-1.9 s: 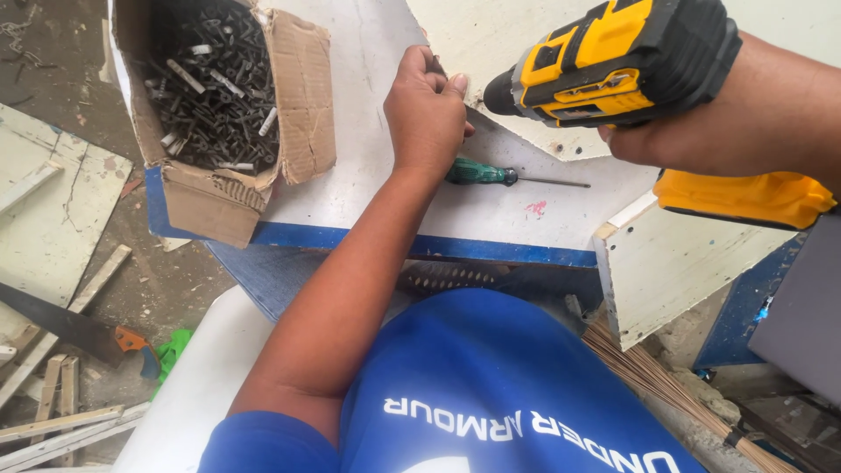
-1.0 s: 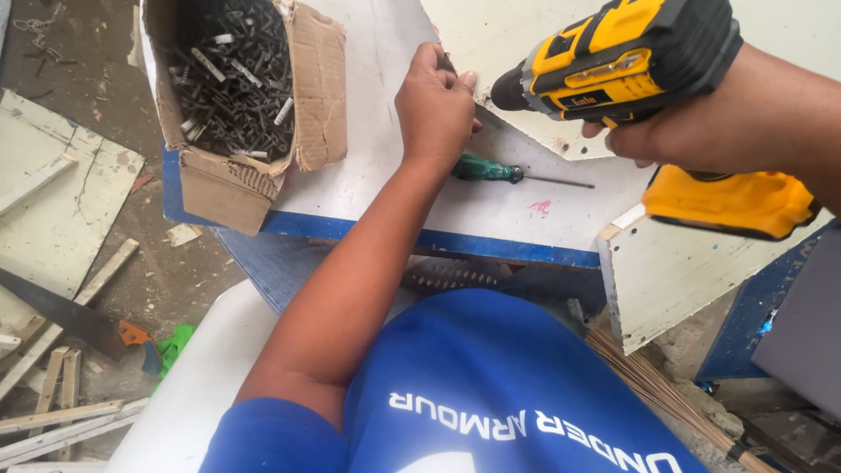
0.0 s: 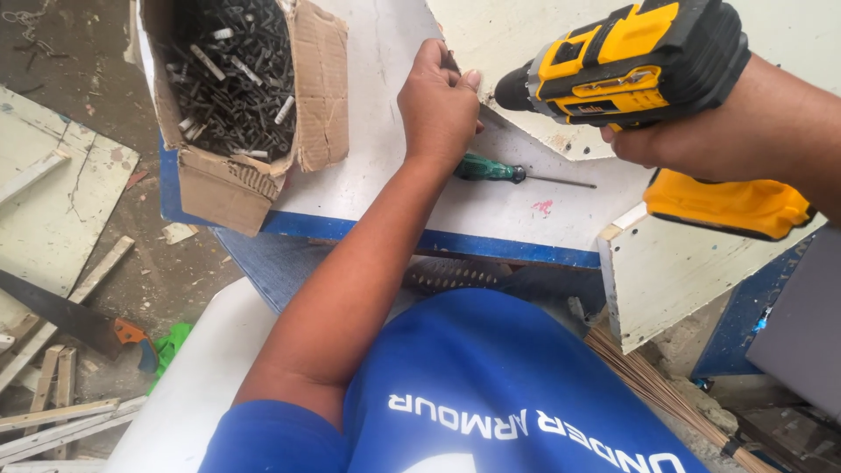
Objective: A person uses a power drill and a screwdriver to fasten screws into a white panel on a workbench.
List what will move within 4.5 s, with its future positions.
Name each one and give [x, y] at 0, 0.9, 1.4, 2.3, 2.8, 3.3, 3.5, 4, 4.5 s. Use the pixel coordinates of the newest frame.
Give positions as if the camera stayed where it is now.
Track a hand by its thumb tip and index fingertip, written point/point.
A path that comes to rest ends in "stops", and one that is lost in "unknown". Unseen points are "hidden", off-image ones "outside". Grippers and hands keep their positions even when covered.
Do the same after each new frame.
left hand: [471, 75]/[456, 74] [475, 74]/[458, 74] [475, 76]/[460, 74] [474, 72]/[462, 75] [475, 74]/[464, 74] [475, 75]/[465, 72] [475, 77]/[459, 80] [472, 75]/[457, 62] [568, 120]/[550, 61]
right hand: [610, 142]/[588, 104] [604, 142]/[581, 98] [609, 140]/[595, 94] [601, 132]/[637, 37] [602, 133]/[618, 128] [608, 141]/[604, 114] [600, 148]/[593, 113] [598, 144]/[604, 116] [599, 139]/[614, 129]

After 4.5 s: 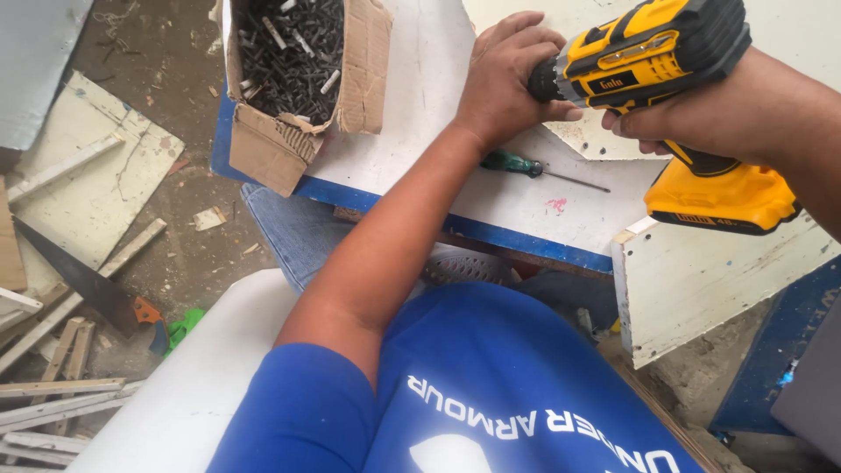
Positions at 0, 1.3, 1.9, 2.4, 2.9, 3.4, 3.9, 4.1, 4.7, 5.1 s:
yellow and black cordless drill: [660, 87] [648, 92] [653, 92] [694, 87] [710, 101] [673, 91] [658, 87] stops
left hand: [579, 118]/[565, 62] [560, 111]/[546, 94] [505, 104]/[551, 61] [494, 109]/[549, 29] [515, 124]/[552, 50] [516, 126]/[548, 53] [568, 134]/[578, 53] [578, 108]/[564, 74] [574, 102]/[562, 73] [579, 107]/[558, 77]
right hand: [605, 125]/[619, 117] [611, 128]/[615, 127] [601, 130]/[613, 124] [631, 121]/[647, 122] [652, 138]/[643, 123] [638, 137]/[640, 49] [615, 142]/[597, 97] [620, 145]/[600, 95] [614, 137]/[628, 88] [607, 129]/[634, 84]

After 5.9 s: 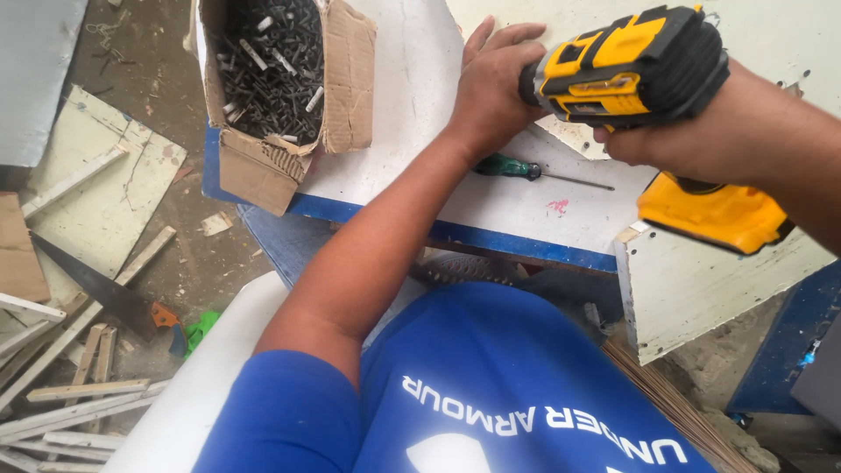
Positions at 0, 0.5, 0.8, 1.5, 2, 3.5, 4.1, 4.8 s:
left hand: [560, 92]/[550, 70] [566, 86]/[551, 77] [566, 82]/[553, 78] [571, 84]/[543, 78] [538, 123]/[537, 39] [541, 120]/[523, 51] stops
right hand: [598, 136]/[572, 104] [617, 139]/[607, 22] [602, 132]/[590, 38] [617, 146]/[584, 108] [606, 138]/[601, 118] [602, 115]/[615, 94] [601, 140]/[610, 80] [597, 130]/[600, 94]

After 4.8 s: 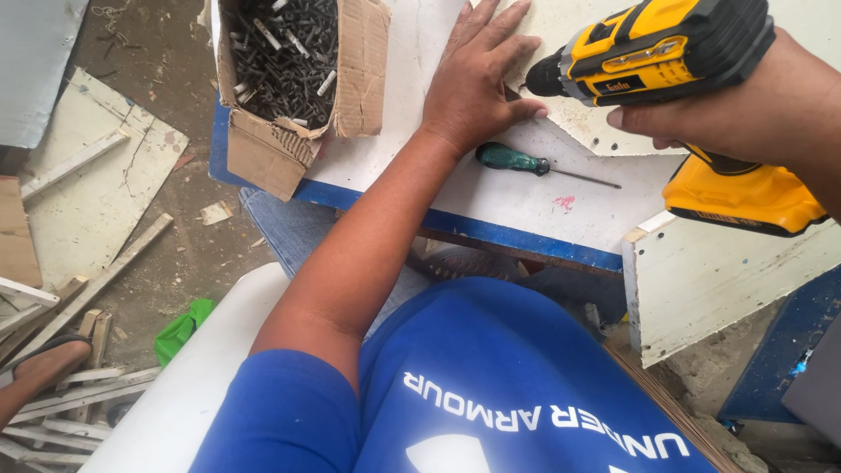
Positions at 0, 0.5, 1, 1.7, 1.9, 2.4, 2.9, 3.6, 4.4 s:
yellow and black cordless drill: [673, 81] [672, 78] [708, 157] [758, 267] [791, 164] [723, 106] [730, 120] stops
left hand: [549, 115]/[538, 46] [550, 115]/[537, 47] [551, 113]/[538, 49] [555, 116]/[543, 47] [549, 120]/[544, 47] [503, 103]/[532, 68] [510, 73]/[531, 71] [519, 77]/[520, 78] [516, 77]/[525, 78]
right hand: [614, 123]/[619, 87] [629, 118]/[632, 107] unknown

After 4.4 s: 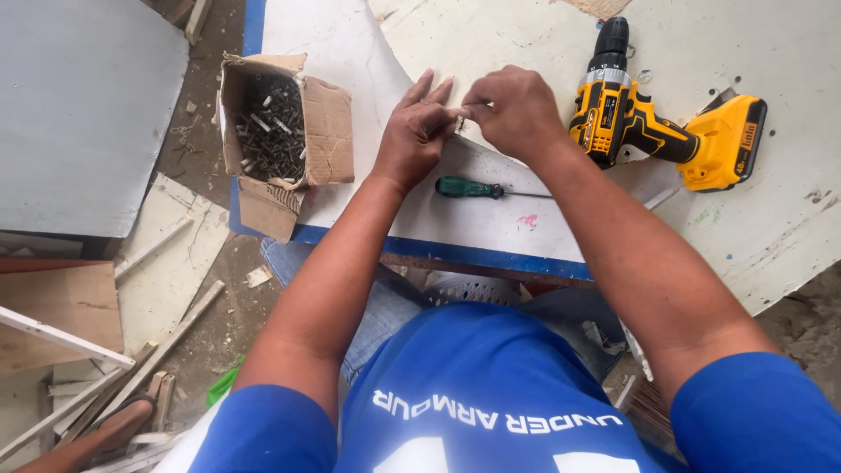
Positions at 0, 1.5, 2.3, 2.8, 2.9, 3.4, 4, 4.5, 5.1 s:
yellow and black cordless drill: [644, 126] [644, 126] [644, 126] [644, 126] [644, 126] [638, 122] [640, 210] [636, 215] [611, 215]
left hand: [453, 126]/[460, 126] [456, 134]/[460, 129] [452, 132]/[453, 135] [456, 134]/[459, 129] [456, 134]/[459, 128] [442, 119]/[448, 94] [588, 289]/[631, 241] [570, 271]/[579, 202] [575, 276]/[537, 225]
right hand: [460, 110]/[467, 113] [470, 132]/[477, 142] [457, 112]/[468, 123] [472, 123]/[474, 133] [479, 128]/[477, 126] [640, 151]/[646, 87] [608, 224]/[611, 220] [589, 222]/[592, 217] [576, 223]/[574, 216]

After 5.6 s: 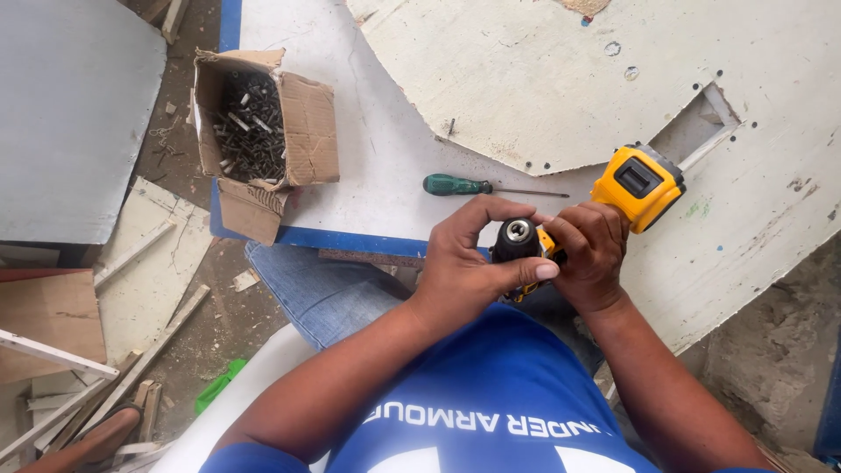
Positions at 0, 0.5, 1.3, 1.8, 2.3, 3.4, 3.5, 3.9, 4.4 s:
left hand: [548, 269]/[526, 211] [539, 259]/[540, 204] [551, 287]/[545, 207] [547, 290]/[552, 212] [545, 291]/[534, 197] [541, 276]/[532, 216] [537, 256]/[545, 210] [536, 262]/[549, 193] [532, 258]/[522, 186]
right hand: [530, 246]/[547, 217] [533, 235]/[545, 216] [542, 240]/[561, 226] [542, 241]/[557, 225] [545, 237]/[556, 228] [534, 261]/[555, 221] [540, 237]/[557, 221] stops

